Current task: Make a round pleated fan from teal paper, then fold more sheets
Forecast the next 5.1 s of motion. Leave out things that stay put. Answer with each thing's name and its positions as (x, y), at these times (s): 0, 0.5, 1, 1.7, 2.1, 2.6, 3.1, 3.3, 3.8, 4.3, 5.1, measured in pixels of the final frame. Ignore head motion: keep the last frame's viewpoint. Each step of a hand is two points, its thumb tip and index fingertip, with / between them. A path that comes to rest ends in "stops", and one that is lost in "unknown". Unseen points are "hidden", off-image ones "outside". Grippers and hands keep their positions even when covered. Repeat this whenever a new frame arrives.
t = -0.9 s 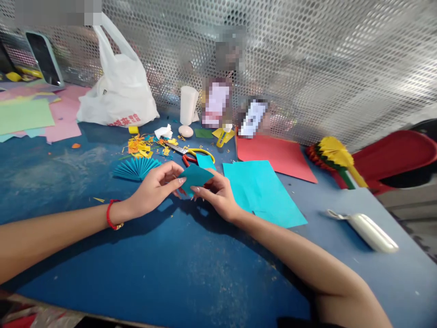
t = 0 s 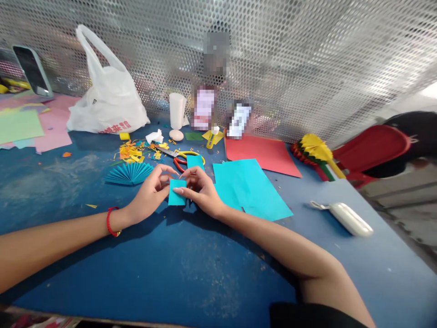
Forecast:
small teal paper square: (178, 192) (181, 185) (178, 191) (168, 211) (170, 219) (172, 215) (173, 216) (173, 217) (173, 216) (172, 215) (173, 209)
left hand: (182, 184)/(175, 175) (185, 192)/(176, 196) (179, 190)/(166, 197) (172, 204)/(159, 207) (151, 226)/(156, 231) (160, 266)/(190, 245) (162, 260)/(188, 253) (162, 263)/(187, 253) (162, 263)/(187, 252) (155, 275)/(187, 249) (162, 280)/(197, 242)
right hand: (174, 191)/(184, 178) (178, 185)/(188, 174) (179, 188)/(186, 183) (175, 218)/(177, 219) (168, 214)/(175, 216) (167, 209)/(177, 208) (171, 205)/(179, 204) (172, 204)/(178, 205) (170, 205)/(178, 203) (172, 206)/(169, 187) (169, 205)/(169, 178)

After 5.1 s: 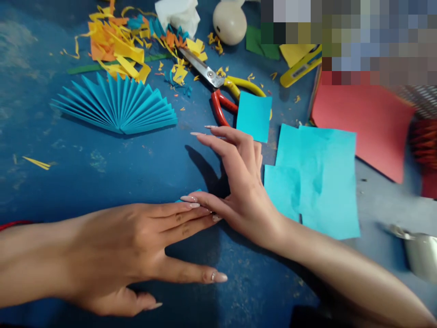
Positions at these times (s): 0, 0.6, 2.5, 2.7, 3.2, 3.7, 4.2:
small teal paper square: (190, 200) (185, 215) (166, 266) (178, 269) (209, 247) (179, 260) (181, 248)
left hand: (162, 298)/(228, 277) outside/(211, 315) (198, 247)/(167, 250) (209, 241)/(179, 265) unknown
right hand: (185, 190)/(192, 137) (180, 196)/(201, 125) outside/(198, 304) (202, 302)/(222, 270) (222, 286)/(229, 234) (186, 285)/(208, 252) (189, 297)/(203, 236)

